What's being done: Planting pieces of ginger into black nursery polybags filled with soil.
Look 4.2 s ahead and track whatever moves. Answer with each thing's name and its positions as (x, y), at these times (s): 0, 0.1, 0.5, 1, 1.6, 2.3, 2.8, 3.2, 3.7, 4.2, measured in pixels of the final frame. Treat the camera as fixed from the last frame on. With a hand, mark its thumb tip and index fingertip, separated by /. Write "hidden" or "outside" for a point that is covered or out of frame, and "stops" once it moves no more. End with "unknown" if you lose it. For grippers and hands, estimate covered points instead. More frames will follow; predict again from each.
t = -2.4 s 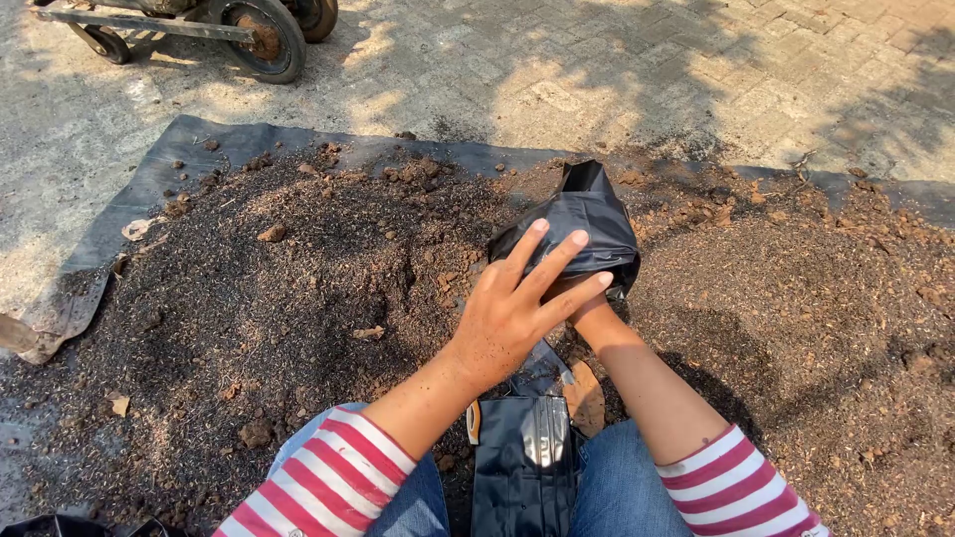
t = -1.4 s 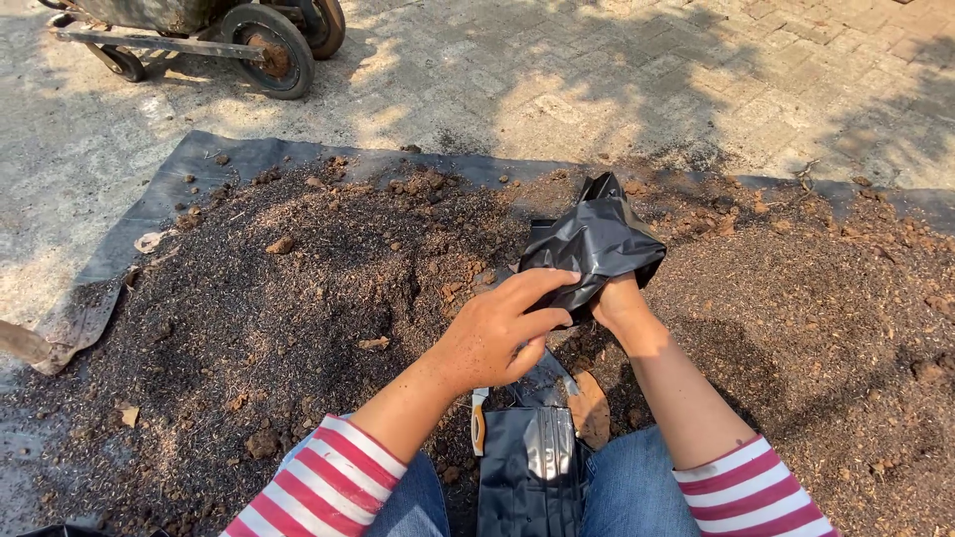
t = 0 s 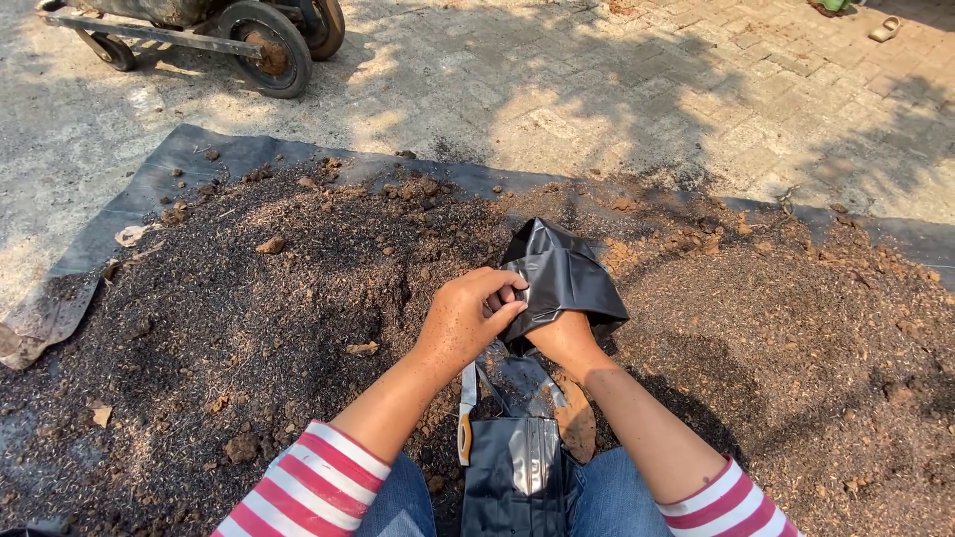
black nursery polybag: (561, 277) (561, 277) (554, 276) (535, 294) (539, 284) (528, 265) (526, 265) (533, 257) (473, 265) (487, 271)
left hand: (522, 309)/(522, 284) (520, 308)/(520, 285) (516, 290)/(510, 253) (475, 247)/(475, 232) (475, 251)/(464, 258) (486, 278)/(482, 270) (461, 264)/(459, 235) (479, 257)/(457, 238) (416, 249)/(417, 230) (433, 269)/(451, 237)
right hand: (512, 308)/(519, 295) (514, 304)/(521, 292) (514, 303)/(526, 268) (527, 307)/(527, 272) (589, 257)/(553, 253) (576, 239)/(566, 235) (549, 257)/(547, 241) (490, 322)/(476, 309) (484, 346)/(464, 331) (530, 278)/(543, 236)

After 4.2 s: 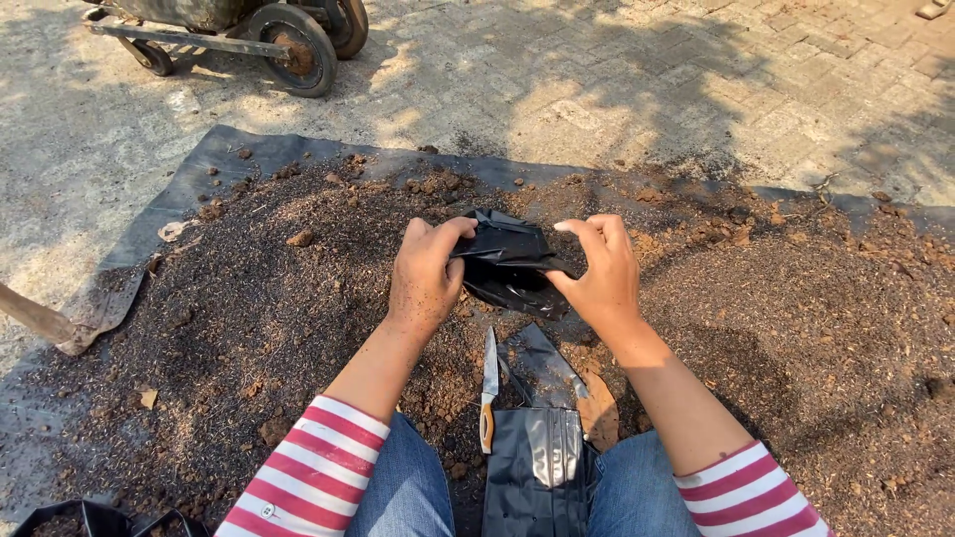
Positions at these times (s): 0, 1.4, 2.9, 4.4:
black nursery polybag: (507, 261) (554, 306) (528, 266) (511, 291)
left hand: (453, 259)/(470, 227) (485, 311)/(518, 270) (460, 276)/(479, 255) (474, 299)/(505, 251)
right hand: (550, 268)/(564, 225) (574, 262)/(591, 243) (602, 269)/(582, 238) (514, 333)/(510, 255)

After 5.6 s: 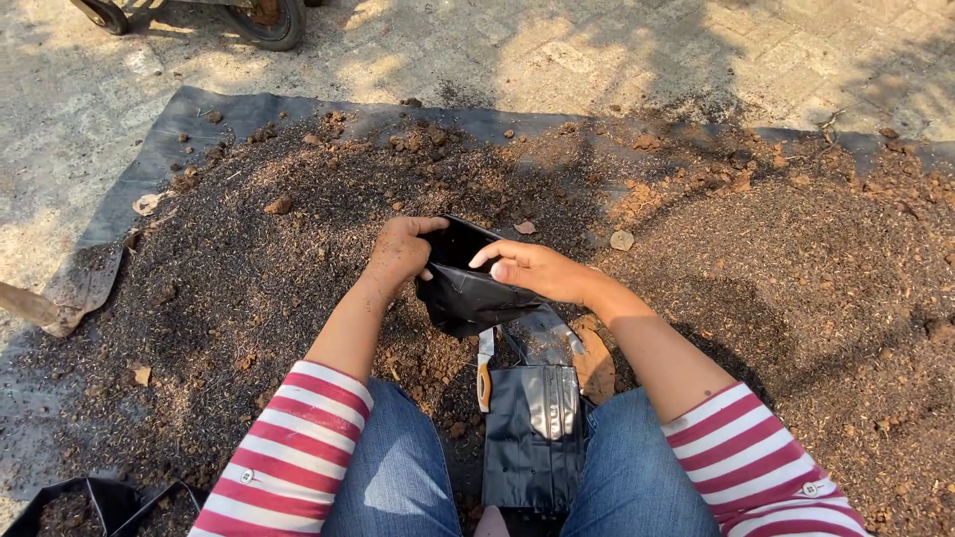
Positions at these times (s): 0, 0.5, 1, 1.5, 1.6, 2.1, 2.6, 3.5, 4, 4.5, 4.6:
black nursery polybag: (470, 283) (463, 281) (504, 293) (509, 294) (512, 304) (470, 223) (446, 217) (540, 307) (531, 314) (524, 335) (512, 339)
left hand: (421, 255)/(448, 222) (406, 246)/(440, 222) (479, 271)/(492, 242) (477, 245)/(470, 245) (482, 250)/(477, 250) (413, 180)/(413, 194) (351, 166)/(363, 180) (496, 325)/(497, 263) (510, 301)/(508, 285) (538, 336)/(518, 301) (528, 362)/(517, 304)
right hand: (492, 275)/(476, 266) (496, 267)/(495, 261) (524, 263)/(514, 229) (545, 238)/(538, 236) (544, 235)/(539, 240) (527, 259)/(535, 192) (522, 257)/(522, 255) (601, 251)/(607, 261) (579, 271)/(584, 276) (554, 293)/(567, 290) (551, 321)/(565, 303)

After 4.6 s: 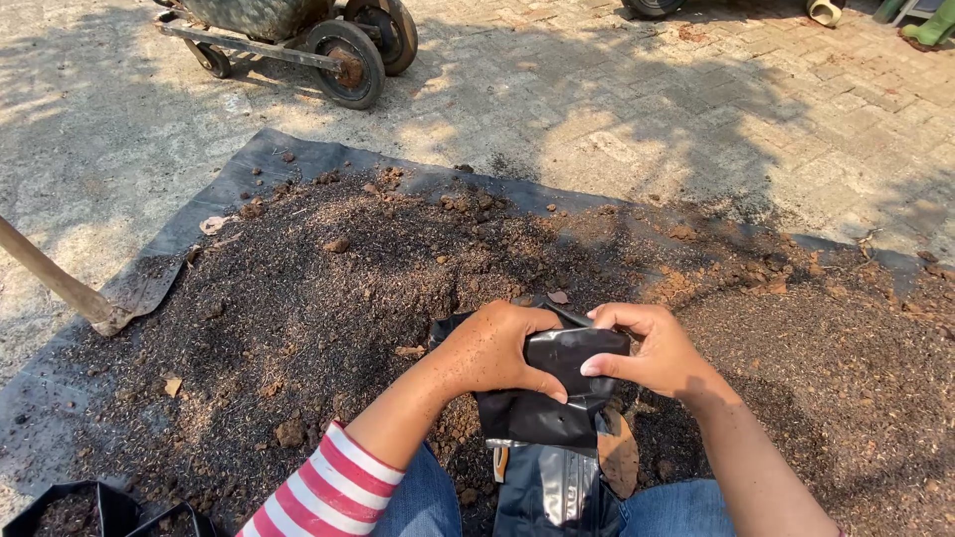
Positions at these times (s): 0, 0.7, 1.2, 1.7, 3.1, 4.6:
black nursery polybag: (549, 380) (551, 357) (541, 353) (505, 333) (420, 297) (368, 275)
red-handled garden trowel: hidden hidden hidden hidden (721, 517) outside
left hand: (565, 402)/(559, 348) (571, 410)/(551, 345) (528, 330)/(521, 306) (471, 322)/(485, 302) (369, 313)/(379, 241) (296, 295)/(295, 302)
right hand: (587, 369)/(602, 354) (584, 346)/(623, 349) (609, 343)/(628, 349) (535, 394)/(533, 391) (662, 394)/(661, 382) outside

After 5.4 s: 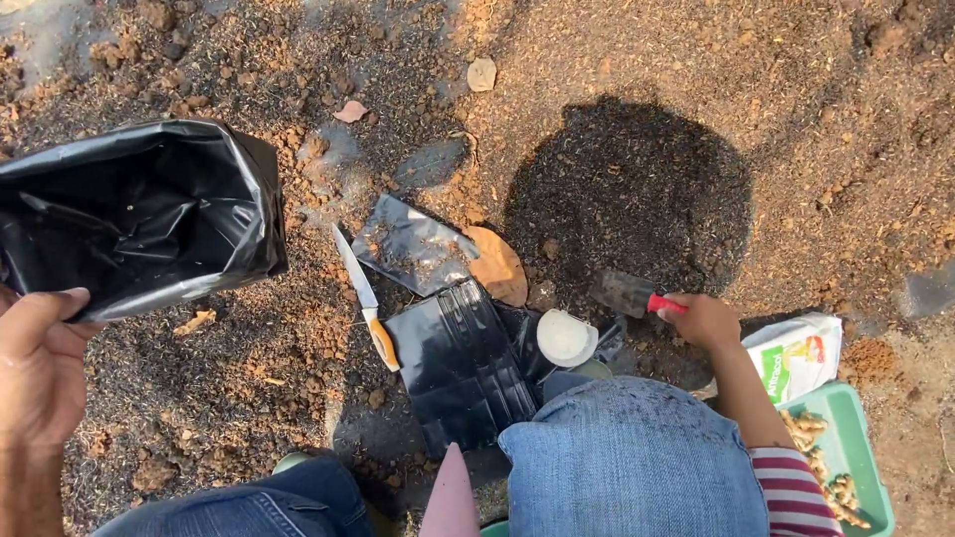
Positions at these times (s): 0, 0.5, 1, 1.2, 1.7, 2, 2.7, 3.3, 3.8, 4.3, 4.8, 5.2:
black nursery polybag: (142, 221) (287, 249) (497, 259) (495, 270) (469, 261) (448, 237) (442, 233) (448, 237) (551, 255) (558, 267) (559, 280) (562, 276)
large dry brown leaf: (495, 265) (500, 259) (450, 239) (470, 262) (464, 255) (446, 224) (443, 222) (448, 225) (545, 247) (567, 259) hidden hidden
red-handled garden trowel: (645, 300) (648, 272) (648, 272) (648, 272) (648, 272) (660, 289) (614, 290) (602, 275) (640, 238) (695, 226) (641, 250) (647, 230)
left hand: (62, 312)/(46, 316) (233, 298)/(174, 198) (464, 288)/(455, 251) (476, 311)/(459, 255) (447, 285)/(413, 234) (428, 261)/(387, 219) (421, 259)/(380, 220) (430, 264)/(388, 226) (533, 286)/(501, 226) (528, 295)/(505, 239) (512, 300)/(512, 242) (519, 292)/(518, 233)
right hand: (663, 313)/(669, 296) (521, 279)/(535, 257) (491, 277)/(475, 263) (496, 291)/(478, 278) (589, 263)/(581, 250) (678, 314)/(691, 286) (631, 316)/(632, 297) (616, 302)/(621, 285) (654, 271)/(667, 248) (705, 271)/(717, 252) (624, 271)/(636, 264) (633, 252)/(649, 243)

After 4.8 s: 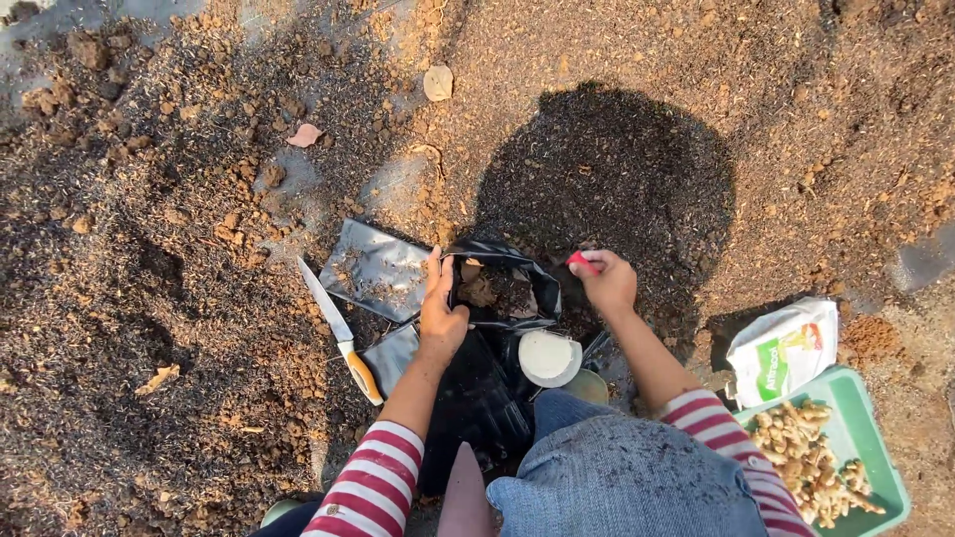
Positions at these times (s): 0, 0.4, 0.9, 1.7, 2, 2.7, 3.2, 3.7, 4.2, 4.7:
red-handled garden trowel: (576, 261) (579, 240) (588, 271) (455, 217) (427, 216) (548, 212) (568, 258) (542, 252) (633, 325) (519, 194)
left hand: (455, 312)/(450, 251) (461, 305)/(454, 242) (465, 307)/(455, 233) (475, 323)/(475, 262) (469, 325)/(463, 267) (460, 305)/(454, 238) (462, 294)/(457, 227) (459, 294)/(466, 243) (451, 297)/(454, 245) (448, 297)/(448, 237)
right hand: (573, 267)/(585, 257) (580, 246)/(596, 235) (602, 272)/(617, 252) (513, 222)/(509, 226) (472, 233)/(473, 228) (570, 221)/(581, 206) (584, 267)/(595, 245) (571, 267)/(567, 251) (653, 343)/(664, 327) (522, 213)/(532, 198)

